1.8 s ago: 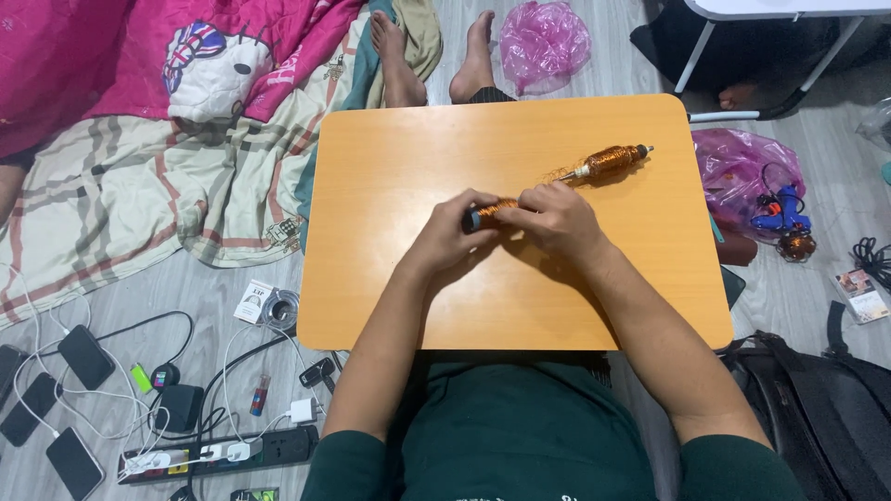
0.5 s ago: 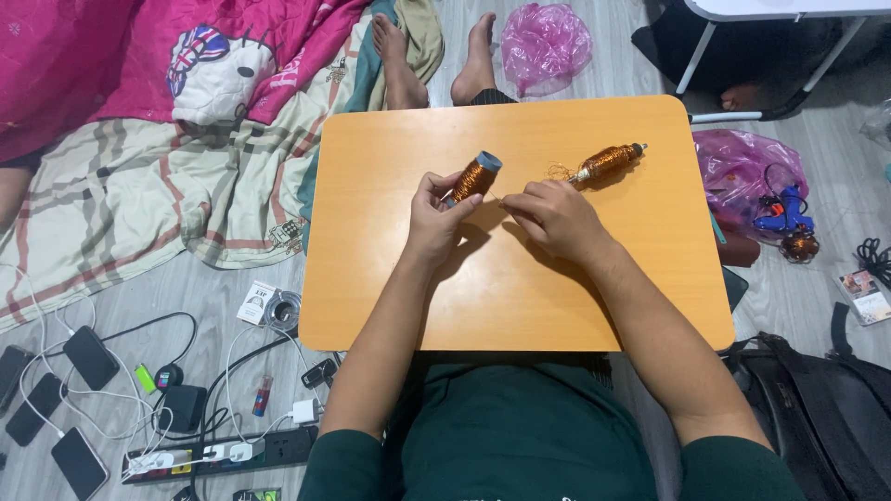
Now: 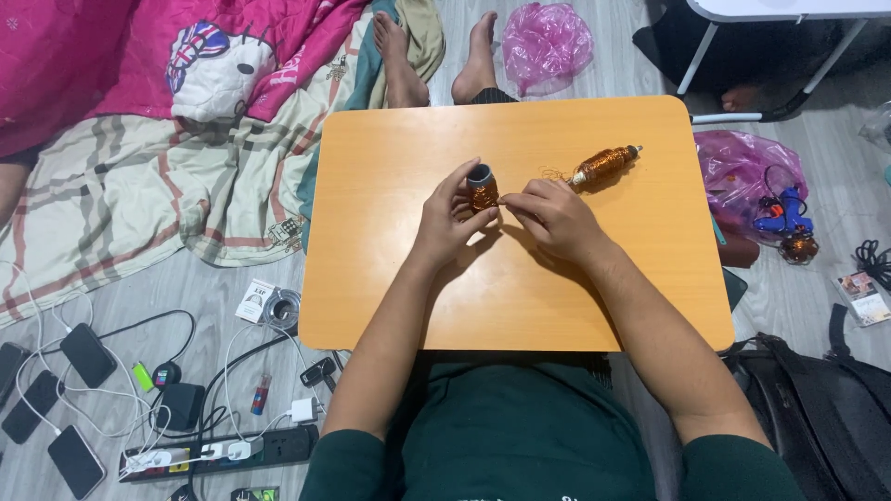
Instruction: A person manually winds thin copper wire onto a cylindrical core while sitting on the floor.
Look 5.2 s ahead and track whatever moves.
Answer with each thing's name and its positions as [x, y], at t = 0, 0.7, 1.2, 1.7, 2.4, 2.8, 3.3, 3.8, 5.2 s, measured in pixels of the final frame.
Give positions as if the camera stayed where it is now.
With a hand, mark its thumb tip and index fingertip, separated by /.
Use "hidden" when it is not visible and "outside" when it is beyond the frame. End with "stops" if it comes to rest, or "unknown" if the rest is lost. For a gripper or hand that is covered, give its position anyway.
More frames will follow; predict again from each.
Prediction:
grey tube wound with copper wire: [483, 191] [474, 190] [486, 192] [484, 211] [468, 198] [460, 194] [455, 193] [443, 187] [422, 196]
copper-wound motor rotor with metal shaft: [603, 164] [593, 172] [585, 175] [583, 178] [578, 178] [568, 185] [569, 179] [570, 202] [568, 184]
left hand: [498, 213]/[477, 158] [492, 198]/[447, 204] [484, 192]/[468, 187] [476, 196]/[491, 188] [494, 208]/[481, 187] [485, 202]/[473, 182] [475, 202]/[462, 178] [458, 201]/[441, 167] [441, 183]/[421, 176]
right hand: [510, 207]/[503, 204] [507, 217]/[499, 209] [512, 211]/[502, 206] [508, 212]/[503, 206] [525, 200]/[518, 192] [540, 199]/[528, 163] [551, 189]/[544, 149] [546, 218]/[537, 190] [548, 190]/[555, 160]

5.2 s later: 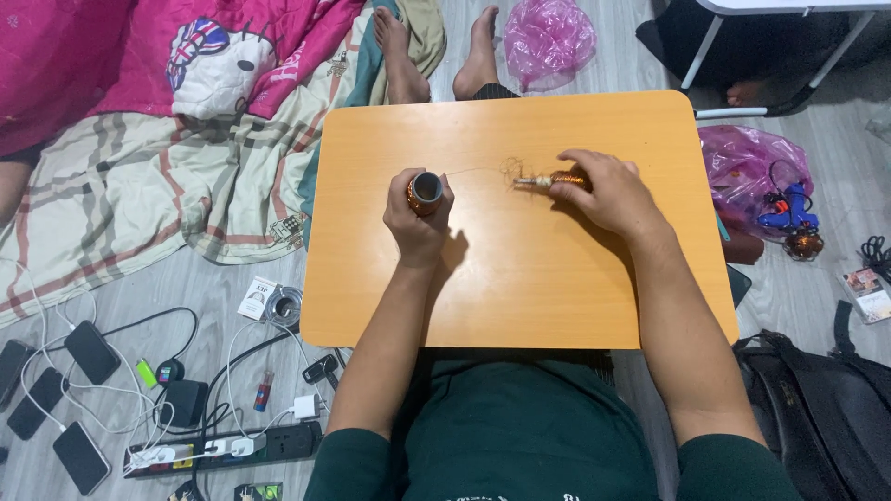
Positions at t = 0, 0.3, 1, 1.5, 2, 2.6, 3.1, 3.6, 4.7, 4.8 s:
grey tube wound with copper wire: [423, 193] [423, 193] [431, 188] [425, 181] [394, 190] [386, 188] [384, 187] stops
copper-wound motor rotor with metal shaft: [571, 181] [583, 170] [593, 147] [600, 201] [572, 199] [625, 140] [639, 128] [640, 138] [664, 126] [661, 127]
left hand: [442, 179]/[422, 173] [441, 178]/[422, 171] [447, 183]/[430, 168] [440, 178]/[421, 161] [414, 174]/[388, 168] [405, 171]/[381, 167] stops
right hand: [550, 186]/[558, 156] [568, 157]/[583, 149] [603, 143]/[611, 132] [600, 217]/[587, 172] [561, 220]/[563, 180] [638, 125]/[652, 123] [631, 131]/[661, 116] [641, 142]/[651, 116] [671, 128]/[679, 121] [674, 127]/[674, 123]

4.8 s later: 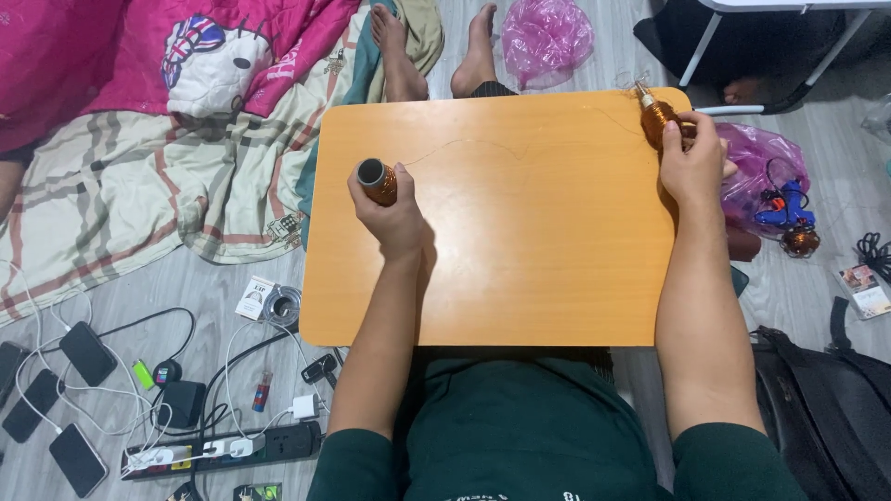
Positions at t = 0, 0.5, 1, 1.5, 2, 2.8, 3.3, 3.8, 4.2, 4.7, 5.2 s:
grey tube wound with copper wire: [377, 182] [365, 182] [370, 180] [372, 180] [369, 179] [439, 181] [435, 180] [447, 185] [427, 184] [447, 189] [474, 212]
left hand: [398, 168]/[376, 165] [384, 165]/[364, 164] [390, 166]/[374, 164] [392, 166]/[376, 163] [390, 165]/[376, 166] [463, 187]/[448, 168] [457, 183]/[447, 173] [472, 193]/[462, 180] [445, 168]/[441, 164] [453, 184]/[459, 171] [474, 195]/[484, 196]
right hand: [673, 124]/[673, 120] [656, 144]/[675, 111] [681, 116]/[685, 114] [676, 118]/[673, 135] [664, 130]/[680, 122] [557, 161]/[571, 131] [512, 193]/[515, 161] [493, 205]/[494, 203] [515, 196]/[511, 193] [527, 179]/[527, 183] [521, 179]/[534, 192]

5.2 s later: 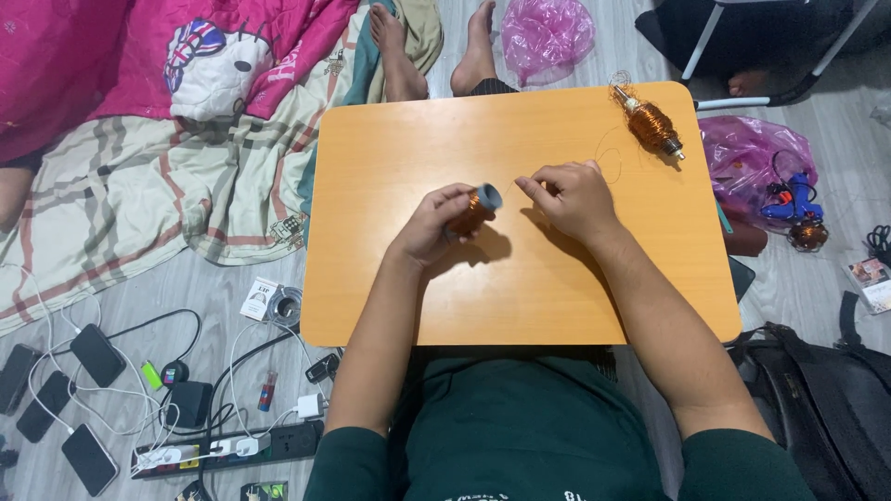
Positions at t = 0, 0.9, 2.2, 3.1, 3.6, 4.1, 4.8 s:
grey tube wound with copper wire: [472, 212] [466, 193] [465, 192] [482, 213] [464, 187] [470, 199] [478, 205]
copper-wound motor rotor with metal shaft: [651, 127] [651, 127] [651, 127] [651, 127] [628, 139] [600, 154] [598, 155]
left hand: [471, 195]/[482, 195] [480, 185]/[475, 178] [473, 182]/[470, 182] [498, 216]/[490, 198] [466, 177]/[461, 167] [456, 172]/[474, 178] [473, 194]/[485, 197]
right hand: [519, 178]/[533, 190] [494, 217]/[495, 208] [501, 208]/[502, 211] [506, 201]/[526, 207] [503, 215]/[493, 206] [515, 202]/[499, 197] [510, 190]/[518, 200]

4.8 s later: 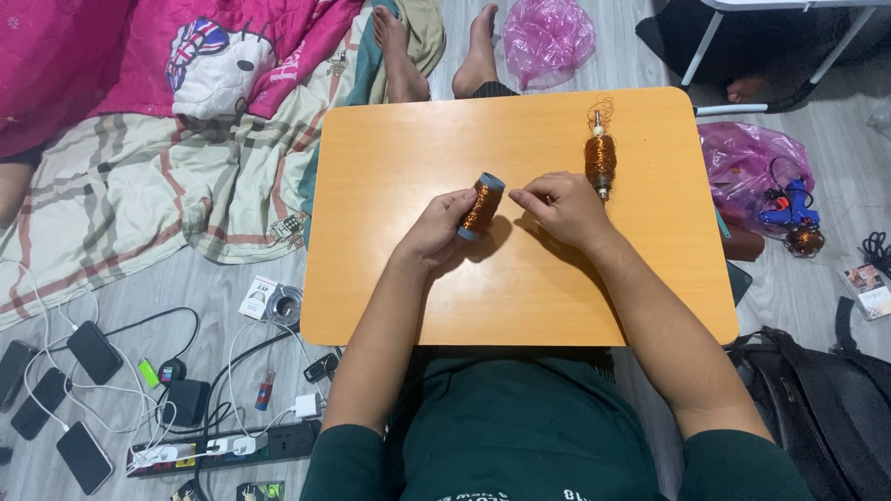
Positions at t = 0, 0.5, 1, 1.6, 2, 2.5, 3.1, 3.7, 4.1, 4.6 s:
grey tube wound with copper wire: [480, 206] [473, 195] [466, 197] [464, 198] [462, 199] [470, 202] [467, 202] [475, 201] [471, 203] [459, 186]
copper-wound motor rotor with metal shaft: [600, 159] [593, 163] [571, 169] [559, 171] [548, 178] [543, 180] [527, 182] stops
left hand: [475, 195]/[486, 199] [455, 175]/[475, 158] [468, 187]/[477, 181] [442, 166]/[471, 164] [467, 179]/[471, 181] [454, 176]/[475, 168] [481, 190]/[479, 182] [475, 179]/[485, 176] [473, 182]/[482, 179] [483, 187]/[471, 167]

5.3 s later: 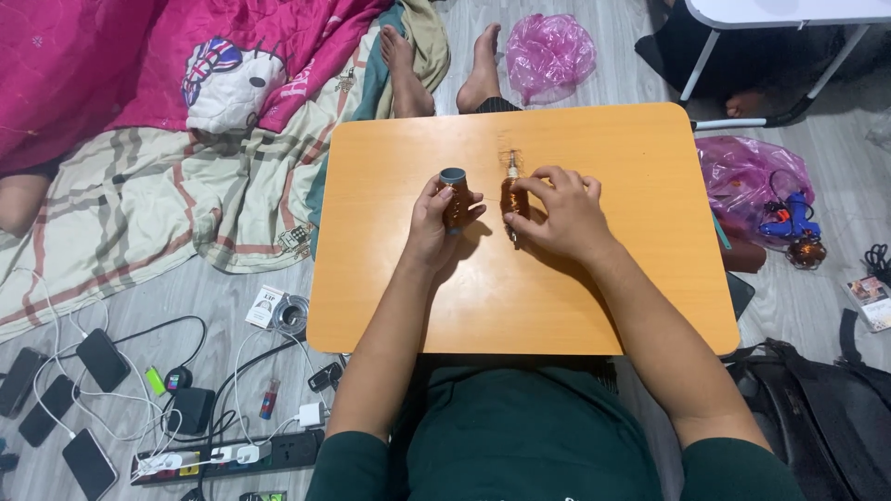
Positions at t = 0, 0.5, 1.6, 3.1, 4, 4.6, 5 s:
grey tube wound with copper wire: [454, 199] [453, 200] [423, 200] [408, 198] [404, 195] [448, 201] [455, 201]
copper-wound motor rotor with metal shaft: [515, 202] [520, 199] [595, 156] [667, 133] [660, 135] stops
left hand: [450, 187]/[456, 174] [445, 188]/[454, 176] [402, 183]/[430, 175] [385, 182]/[415, 170] [382, 179]/[411, 169] [439, 181]/[453, 177] [448, 184]/[461, 175]
right hand: [511, 218]/[516, 190] [513, 224]/[511, 193] [594, 153]/[595, 136] [680, 139]/[686, 123] [679, 129]/[683, 130] [566, 197]/[558, 181] [476, 224]/[475, 207]

